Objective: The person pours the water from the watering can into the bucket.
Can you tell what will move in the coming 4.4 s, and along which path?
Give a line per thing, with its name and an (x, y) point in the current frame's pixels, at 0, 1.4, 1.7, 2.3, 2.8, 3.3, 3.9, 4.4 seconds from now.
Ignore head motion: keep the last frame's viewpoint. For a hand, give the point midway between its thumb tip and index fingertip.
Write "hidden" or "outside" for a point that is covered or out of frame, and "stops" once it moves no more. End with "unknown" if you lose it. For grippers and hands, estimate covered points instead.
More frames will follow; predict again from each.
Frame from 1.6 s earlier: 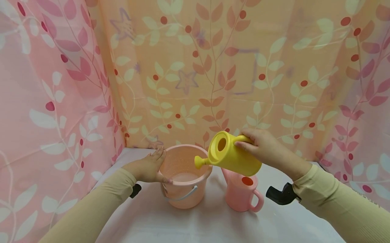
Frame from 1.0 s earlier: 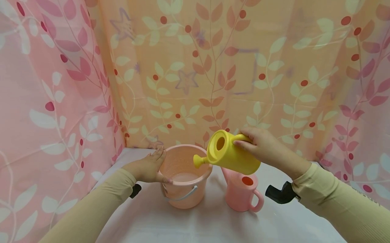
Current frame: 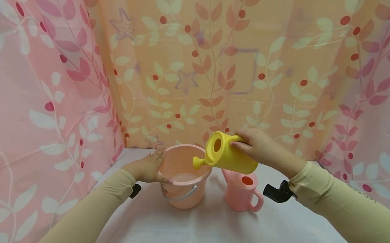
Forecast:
yellow watering can: (231, 154) (227, 153) (225, 152) (225, 152) (224, 153) (223, 152) (222, 150) (223, 148)
right hand: (232, 147) (225, 146) (226, 147) (224, 148) (223, 149) (222, 148) (221, 148) (222, 145)

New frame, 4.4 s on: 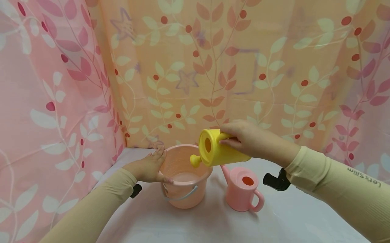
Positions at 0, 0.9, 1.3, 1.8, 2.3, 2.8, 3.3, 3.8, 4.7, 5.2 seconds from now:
right hand: (223, 145) (222, 146) (223, 146) (225, 147) (226, 148) (227, 148) (227, 149) (226, 150) stops

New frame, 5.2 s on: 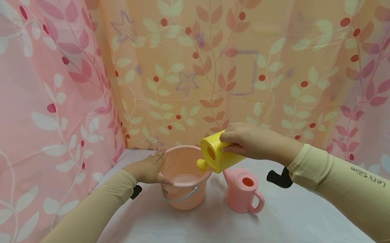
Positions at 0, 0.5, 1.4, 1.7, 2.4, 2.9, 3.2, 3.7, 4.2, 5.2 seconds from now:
yellow watering can: (222, 150) (223, 150) (226, 152) (230, 152) (237, 153) (247, 156) (258, 158) (279, 166) (293, 183) hidden
right hand: (227, 153) (227, 152) (228, 152) (234, 150) (242, 147) (256, 146) (270, 150) (298, 162) (312, 181) unknown

